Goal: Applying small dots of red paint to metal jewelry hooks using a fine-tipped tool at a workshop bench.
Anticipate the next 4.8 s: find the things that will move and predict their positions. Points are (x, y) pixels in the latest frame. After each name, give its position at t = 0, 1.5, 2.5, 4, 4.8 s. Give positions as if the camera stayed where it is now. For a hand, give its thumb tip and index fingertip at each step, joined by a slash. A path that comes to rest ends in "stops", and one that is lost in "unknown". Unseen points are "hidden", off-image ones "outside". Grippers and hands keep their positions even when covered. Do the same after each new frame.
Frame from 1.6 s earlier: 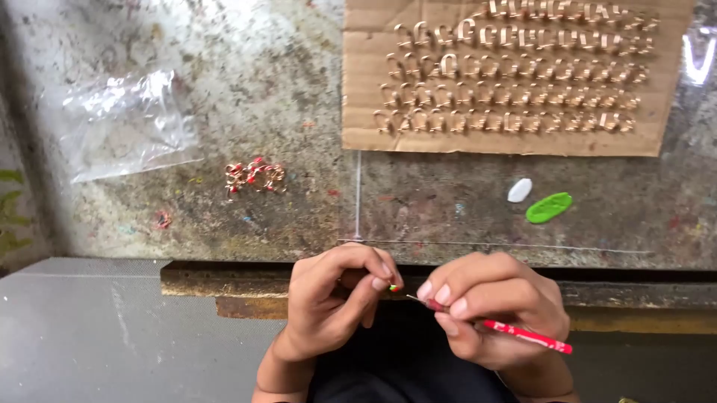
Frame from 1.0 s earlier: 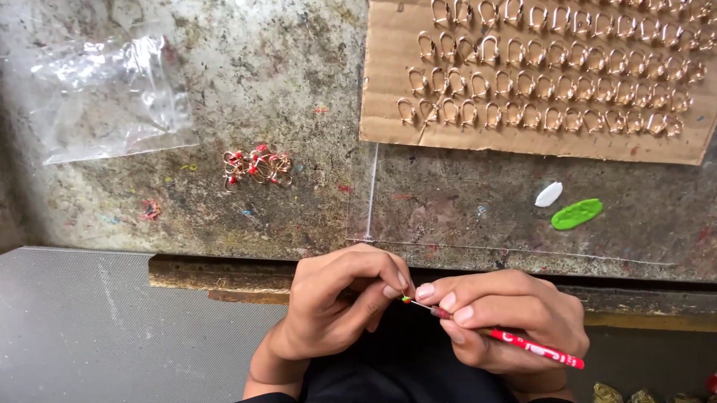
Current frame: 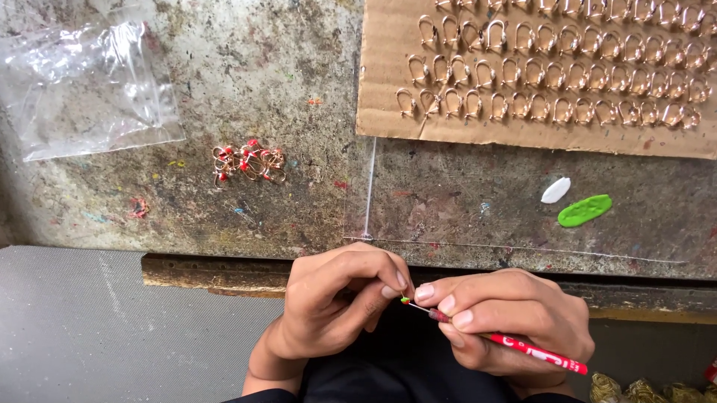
red fine-tipped paint tool: (501, 339) (668, 257) (496, 332) (498, 333) (513, 342)
gold jewelry hook with red bead: (403, 299) (410, 284) (413, 269) (412, 274) (415, 278)
left hand: (392, 282)/(398, 281) (410, 278)/(395, 284) (412, 277)/(391, 281) (404, 279)/(387, 284) (409, 285)/(394, 280)
right hand: (442, 327)/(457, 324) (619, 212)/(625, 218) (443, 302)/(463, 302) (442, 303)/(464, 305) (469, 324)/(483, 317)

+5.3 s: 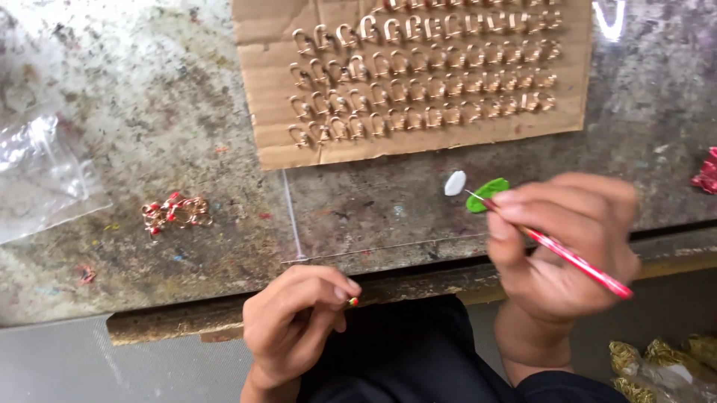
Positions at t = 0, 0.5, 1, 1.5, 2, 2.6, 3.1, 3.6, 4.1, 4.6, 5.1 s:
red fine-tipped paint tool: (548, 243) (567, 287) (428, 331) (424, 327) (424, 326) (422, 325) (423, 327) (423, 329) (436, 341) (499, 331) (501, 332)
gold jewelry hook with red bead: (352, 300) (348, 308) (347, 302) (347, 302) (347, 300) (346, 299) (347, 303) (346, 304) (348, 305) (362, 303) (378, 338)
left hand: (334, 291)/(337, 299) (333, 299)/(333, 302) (330, 294)/(335, 295) (331, 293)/(334, 293) (329, 292)/(334, 292) (329, 292)/(334, 292) (329, 294)/(333, 295) (330, 294)/(332, 296) (332, 296)/(338, 293) (347, 293)/(348, 298) (349, 327)/(362, 336)
right hand: (499, 211)/(507, 210) (506, 259)/(529, 247) (378, 319)/(392, 322) (374, 320)/(387, 318) (376, 322)/(388, 314) (373, 319)/(387, 314) (379, 329)/(389, 319) (377, 328)/(387, 320) (393, 330)/(405, 323) (459, 307)/(473, 308) (461, 312)/(470, 311)

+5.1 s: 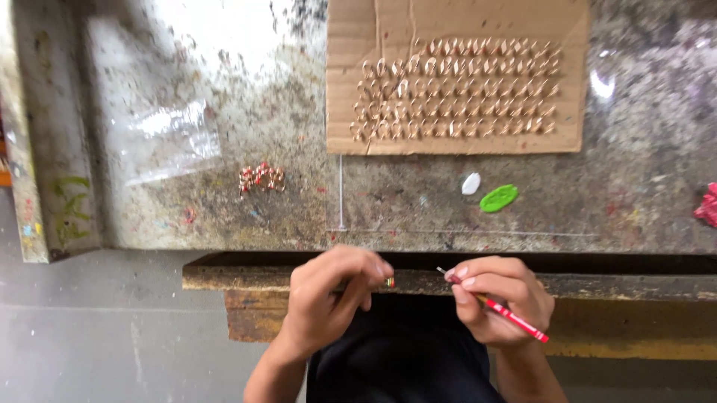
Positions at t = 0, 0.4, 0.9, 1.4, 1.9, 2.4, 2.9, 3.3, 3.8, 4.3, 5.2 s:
red fine-tipped paint tool: (493, 305) (492, 309) (495, 301) (496, 301) (499, 302) (500, 304) (499, 306) (499, 304) (513, 303) (714, 290) outside
gold jewelry hook with red bead: (389, 281) (396, 172) (405, 49) stops
left hand: (368, 267)/(377, 279) (357, 113)/(370, 124) (394, 35)/(396, 39) (387, 34)/(396, 44) (382, 20)/(390, 35) (257, 190)/(271, 156) (268, 220)/(296, 201) (241, 194)/(265, 181) (277, 213)/(281, 213) (370, 298)/(373, 303) (377, 298)/(379, 301)
right hand: (460, 284)/(468, 285) (456, 287)/(465, 290) (460, 281)/(468, 282) (461, 279)/(469, 281) (465, 279)/(471, 283) (465, 282)/(475, 283) (461, 279)/(473, 283) (463, 279)/(474, 281) (480, 276)/(496, 285) (714, 259)/outside outside

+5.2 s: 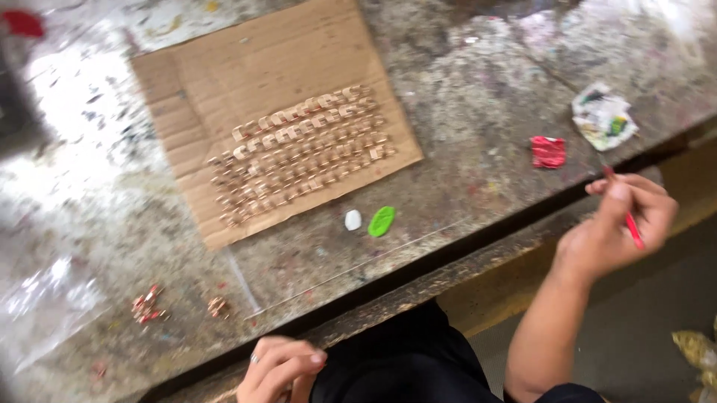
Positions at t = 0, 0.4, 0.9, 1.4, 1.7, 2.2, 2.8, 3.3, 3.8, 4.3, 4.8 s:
red fine-tipped paint tool: (623, 206) (460, 256) (426, 247) (423, 248) (418, 250) (421, 253) (363, 323) (358, 323) stops
gold jewelry hook with red bead: hidden (327, 343) (318, 349) (311, 347) (309, 342) (311, 338) (311, 323) (308, 324) stops
left hand: (317, 358)/(321, 360) (321, 343)/(321, 346) (315, 344)/(311, 348) (310, 343)/(306, 343) (305, 343)/(302, 341) (306, 337)/(304, 340) (302, 324)/(306, 323) (298, 324)/(300, 324) stops
right hand: (622, 184)/(622, 195) (431, 249)/(441, 245) (399, 235)/(408, 237) (396, 237)/(406, 238) (393, 238)/(402, 240) (394, 248)/(404, 242) (335, 327)/(347, 323) (328, 328)/(337, 324) (326, 328)/(335, 324) (328, 332)/(337, 327) (329, 336)/(335, 329)

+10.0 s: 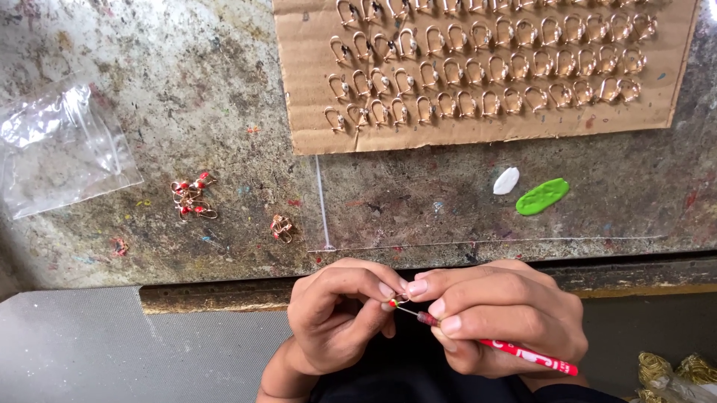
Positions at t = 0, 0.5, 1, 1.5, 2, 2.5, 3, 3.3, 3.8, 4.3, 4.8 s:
red fine-tipped paint tool: (487, 343) (490, 341) (489, 345) (578, 331) (627, 259) (622, 260) (558, 343) (506, 343) (495, 336) (486, 335) (482, 335)
gold jewelry hook with red bead: (397, 301) (398, 301) (398, 302) (394, 309) (418, 325) (424, 330) (400, 299) (400, 295) stops
left hand: (387, 295)/(386, 295) (390, 294)/(387, 295) (389, 297)/(388, 297) (393, 307)/(384, 309) (419, 317)/(398, 328) (414, 322)/(409, 329) (389, 291)/(385, 288) (387, 287)/(390, 286) (382, 288)/(391, 285) stops
right hand: (444, 338)/(452, 326) (444, 339)/(455, 326) (446, 345)/(450, 329) (519, 290)/(514, 291) (573, 215)/(588, 225) (568, 218)/(584, 225) (519, 354)/(502, 319) (444, 329)/(449, 320) (432, 318)/(441, 318) (427, 323)/(434, 313) (426, 326)/(433, 312)

